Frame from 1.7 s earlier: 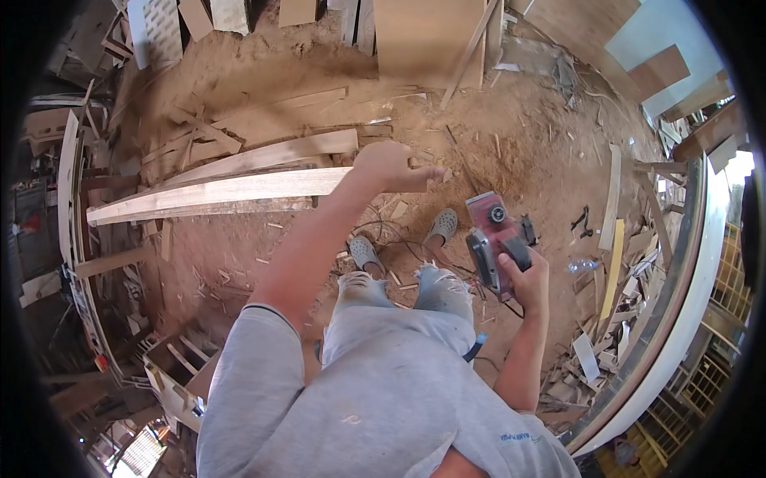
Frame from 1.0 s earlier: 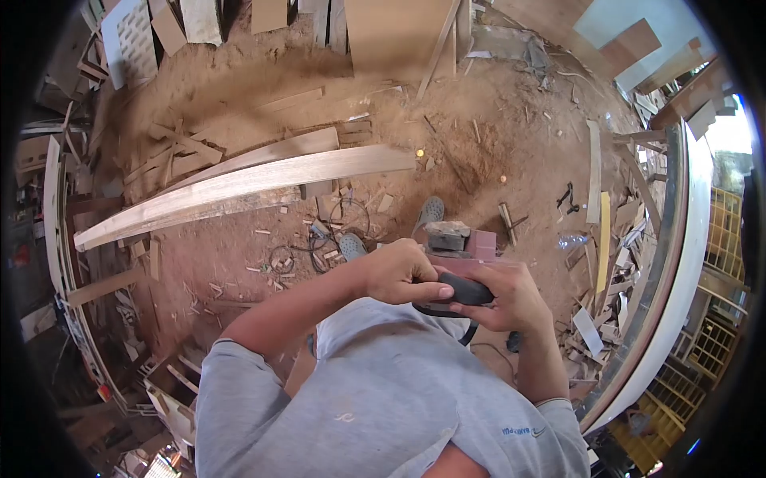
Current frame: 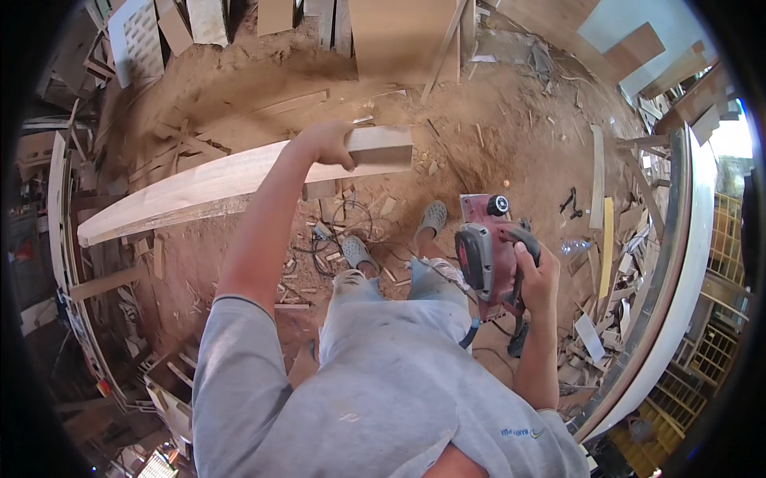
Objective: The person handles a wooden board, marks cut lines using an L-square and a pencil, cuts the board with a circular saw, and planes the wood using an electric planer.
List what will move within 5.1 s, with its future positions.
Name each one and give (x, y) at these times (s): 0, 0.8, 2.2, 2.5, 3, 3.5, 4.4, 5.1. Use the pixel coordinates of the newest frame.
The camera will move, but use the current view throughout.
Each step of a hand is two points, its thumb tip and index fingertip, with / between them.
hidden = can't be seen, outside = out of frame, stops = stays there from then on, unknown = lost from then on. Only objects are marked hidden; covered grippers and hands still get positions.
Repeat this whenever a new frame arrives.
red electric planer: (491, 255) (498, 261) (451, 221) (450, 216) (447, 204) (441, 192) (454, 199) (489, 240)
long pale wooden board: (233, 179) (241, 178) (247, 199) (250, 196) (252, 194) (253, 192) (251, 183) (248, 183)
left hand: (347, 169)/(352, 139) (351, 170)/(357, 140) (354, 197)/(358, 171) (351, 200)/(359, 170) (350, 202)/(360, 170) (349, 202)/(360, 168) (347, 184)/(356, 156) (367, 181)/(361, 147)
right hand: (520, 244)/(512, 240) (539, 243)/(522, 248) (491, 197)/(475, 209) (490, 192)/(474, 204) (484, 181)/(470, 191) (481, 173)/(465, 183) (493, 182)/(479, 186) (529, 231)/(515, 235)

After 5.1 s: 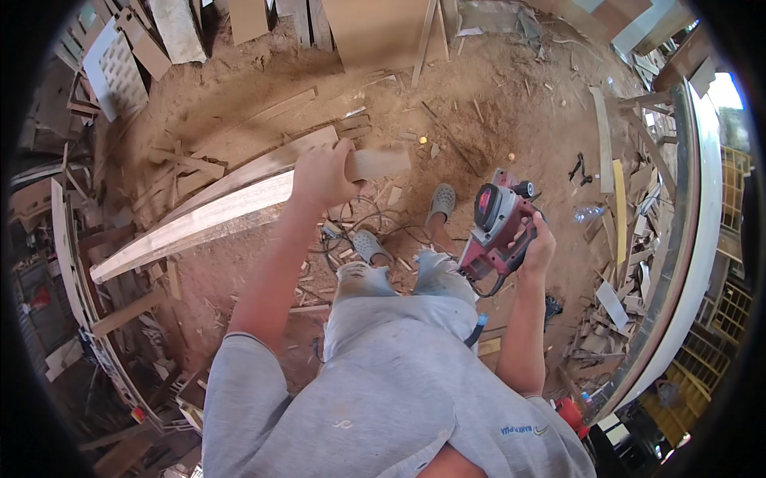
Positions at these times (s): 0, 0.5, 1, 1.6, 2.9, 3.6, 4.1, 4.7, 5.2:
red electric planer: (498, 227) (469, 236) (458, 219) (452, 203) (441, 184) (501, 198) (474, 209) (448, 230) (441, 200)
long pale wooden board: (239, 204) (240, 219) (238, 220) (241, 209) (271, 211) (262, 199) (258, 194) (252, 207) (248, 207)
left hand: (361, 183)/(350, 148) (356, 203)/(358, 170) (354, 208)/(357, 172) (355, 201)/(357, 172) (359, 209)/(362, 173) (373, 184)/(360, 172) (418, 154)/(387, 146) (348, 151)/(342, 158) (346, 152)/(341, 160)
right hand: (539, 213)/(525, 219) (519, 203)/(497, 218) (499, 190)/(482, 203) (491, 177)/(476, 190) (480, 158)/(465, 165) (513, 206)/(512, 210) (508, 202)/(497, 214) (493, 209)/(473, 225) (486, 182)/(465, 193)

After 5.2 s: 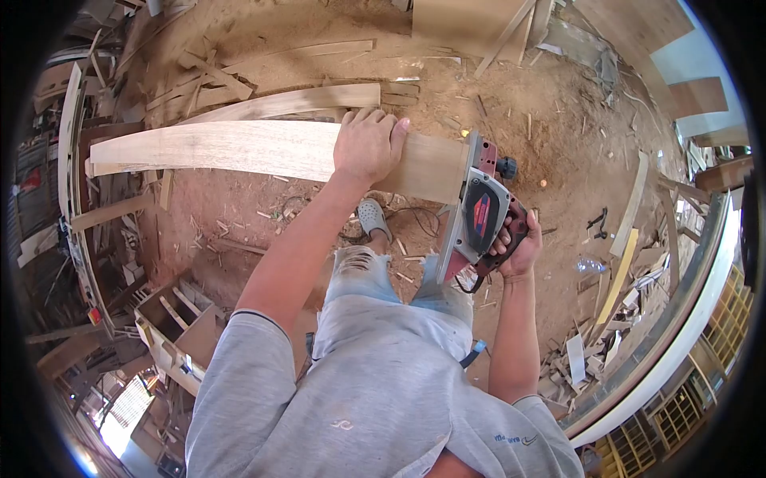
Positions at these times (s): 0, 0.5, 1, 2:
red electric planer: (481, 210) (485, 192) (489, 175) (549, 228)
long pale wooden board: (269, 148) (272, 143) (276, 140) (327, 144)
left hand: (404, 121)/(393, 127) (404, 121)/(391, 129) (404, 122)/(392, 129) (472, 181)/(481, 155)
right hand: (533, 211)/(510, 215) (538, 190)/(514, 199) (540, 174)/(517, 182) (572, 234)/(558, 238)

